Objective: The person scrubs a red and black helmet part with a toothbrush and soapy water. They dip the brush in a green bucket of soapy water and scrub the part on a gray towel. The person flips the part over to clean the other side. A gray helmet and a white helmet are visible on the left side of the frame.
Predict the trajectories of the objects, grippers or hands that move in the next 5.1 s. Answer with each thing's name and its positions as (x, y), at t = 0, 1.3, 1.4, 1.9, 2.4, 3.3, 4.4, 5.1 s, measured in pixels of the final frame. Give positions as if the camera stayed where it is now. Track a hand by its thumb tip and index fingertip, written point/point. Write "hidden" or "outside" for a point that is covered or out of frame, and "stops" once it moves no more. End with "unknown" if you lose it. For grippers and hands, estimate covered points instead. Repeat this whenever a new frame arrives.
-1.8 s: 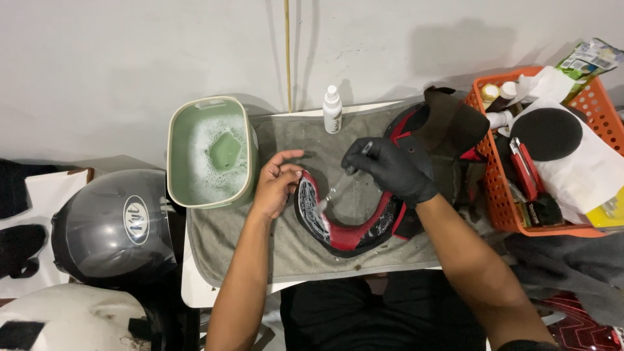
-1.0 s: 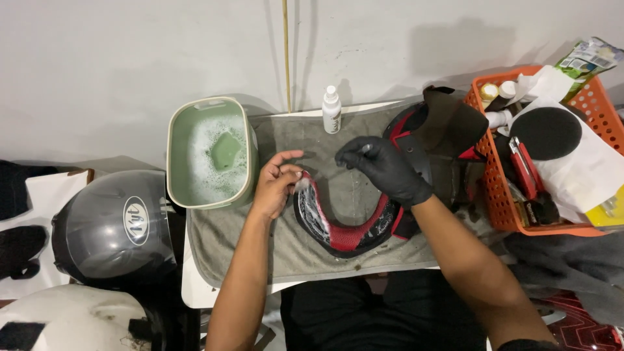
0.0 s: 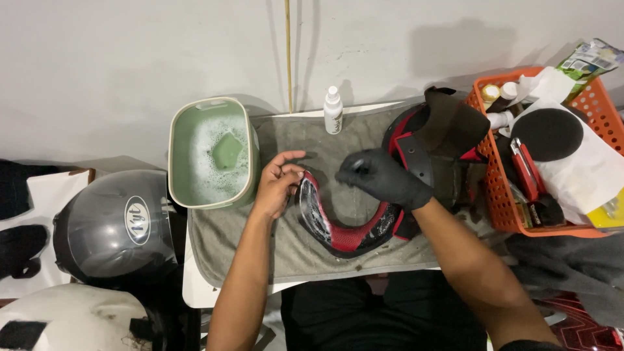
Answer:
clear toothbrush: (334, 185) (337, 199) (332, 184) (336, 182) (340, 180) (336, 166) (339, 203) (329, 190)
right hand: (333, 176)/(339, 180) (337, 187)/(340, 189) (338, 173)/(341, 178) (343, 167)/(346, 175) (348, 159)/(350, 167) (347, 151)/(349, 159) (339, 190)/(344, 193) (337, 177)/(341, 182)

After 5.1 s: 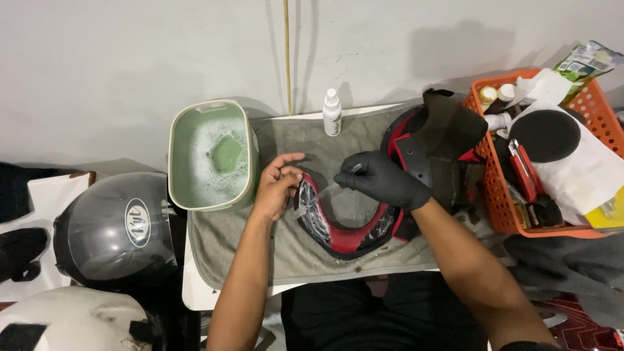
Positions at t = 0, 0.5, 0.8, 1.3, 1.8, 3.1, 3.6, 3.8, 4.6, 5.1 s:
red and black curved helmet pad: (344, 241) (344, 241) (345, 241) (346, 242) (358, 242) (334, 222) (332, 224) (330, 223) (333, 227) (334, 229)
clear toothbrush: (328, 191) (331, 192) (332, 188) (343, 190) (222, 150) (333, 166) (337, 172) (336, 172) (333, 175) (336, 162)
left hand: (300, 176)/(300, 156) (300, 176)/(300, 156) (300, 177)/(300, 157) (300, 178)/(301, 156) (310, 177)/(314, 168) (290, 160)/(293, 161) stops
right hand: (336, 178)/(339, 184) (335, 185)/(338, 186) (339, 178)/(342, 182) (350, 173)/(356, 179) (232, 153)/(230, 147) (354, 141)/(354, 149) (349, 158)/(349, 165) (344, 160)/(348, 167) (339, 165)/(346, 174) (347, 150)/(351, 162)

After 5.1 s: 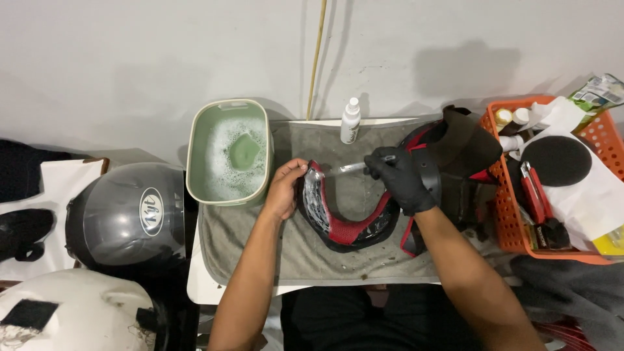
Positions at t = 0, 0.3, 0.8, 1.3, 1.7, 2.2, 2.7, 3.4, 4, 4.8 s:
clear toothbrush: (351, 168) (354, 176) (354, 160) (352, 168) (352, 168) (353, 160) (352, 161) (349, 174) (349, 196) (345, 195)
right hand: (364, 157)/(366, 169) (367, 160)/(372, 169) (370, 148)/(371, 159) (367, 154)/(369, 165) (366, 155)/(367, 168) (367, 152)/(368, 165) (370, 154)/(368, 165) (362, 166)/(365, 174) (354, 184)/(358, 190) (350, 189)/(358, 193)

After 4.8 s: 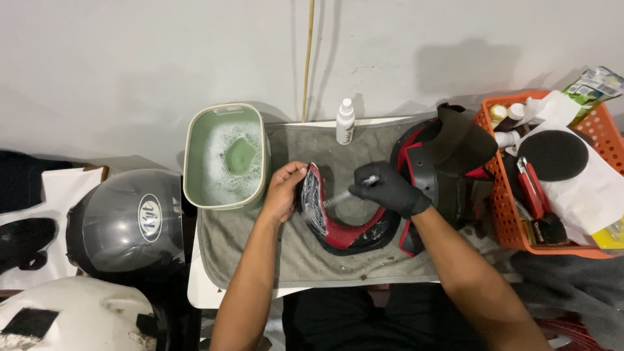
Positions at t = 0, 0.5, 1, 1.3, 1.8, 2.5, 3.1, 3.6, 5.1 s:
red and black curved helmet pad: (339, 237) (340, 238) (341, 238) (341, 237) (340, 237) (345, 238) (347, 240) (343, 203) (335, 208)
clear toothbrush: (342, 196) (344, 211) (346, 208) (344, 192) (349, 189) (301, 150) (262, 139) (401, 187) (344, 269)
left hand: (304, 168)/(309, 168) (305, 169)/(310, 170) (305, 169)/(310, 170) (306, 169)/(310, 169) (304, 172)/(309, 169) (307, 178)/(312, 168) (321, 190)/(323, 174) (314, 222)/(301, 205) (328, 259)/(319, 232)
right hand: (347, 190)/(356, 193) (348, 203)/(353, 202) (347, 197)/(353, 200) (352, 183)/(357, 187) (360, 177)/(368, 181) (318, 154)/(326, 153) (270, 128)/(279, 143) (420, 227)/(420, 222) (362, 284)/(370, 301)

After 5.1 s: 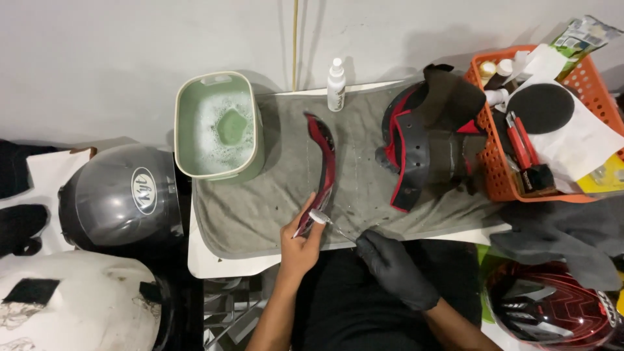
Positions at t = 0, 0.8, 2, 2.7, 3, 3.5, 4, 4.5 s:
clear toothbrush: (339, 229) (343, 228) (334, 243) (334, 239) (330, 244) (347, 225) (352, 214) (356, 218)
left hand: (323, 220)/(313, 195) (326, 223)/(317, 197) (327, 225)/(319, 198) (327, 224)/(318, 200) (327, 224)/(319, 198) (327, 223)/(317, 197) (320, 228)/(312, 205) (322, 238)/(314, 215)
right hand: (357, 242)/(365, 257) (359, 239)/(362, 249) (347, 251)/(357, 264) (349, 246)/(357, 258) (346, 253)/(354, 264) (362, 232)/(364, 249) (366, 225)/(372, 240) (371, 232)/(377, 247)

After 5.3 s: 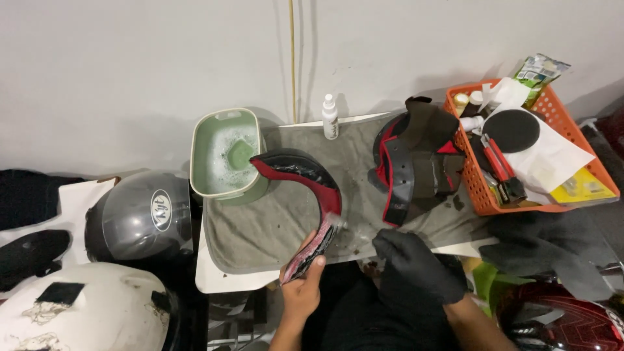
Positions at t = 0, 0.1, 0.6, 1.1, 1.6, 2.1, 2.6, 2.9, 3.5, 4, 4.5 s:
red and black curved helmet pad: (330, 198) (330, 199) (333, 205) (337, 215) (349, 214) (337, 218) (321, 215) (306, 140) (313, 93) stops
clear toothbrush: (359, 231) (358, 240) (369, 221) (370, 235) (344, 183) (243, 153) (313, 133) (346, 110) (354, 82) (345, 107) (339, 115)
left hand: (320, 257)/(315, 235) (318, 260)/(313, 237) (315, 266)/(311, 244) (305, 270)/(305, 248) (323, 255)/(323, 238) (321, 241)/(317, 235) (278, 218)/(293, 200) (258, 146)/(261, 127) (296, 117)/(273, 94) (309, 120)/(278, 110) (308, 118)/(276, 115)
right hand: (374, 242)/(381, 256) (374, 250)/(384, 265) (388, 229)/(391, 247) (386, 247)/(391, 260) (366, 199)/(361, 186) (250, 151)/(254, 147) (343, 136)/(334, 138) (372, 115)/(367, 111) (378, 94)/(373, 78) (375, 107)/(375, 99) (360, 124)/(362, 116)

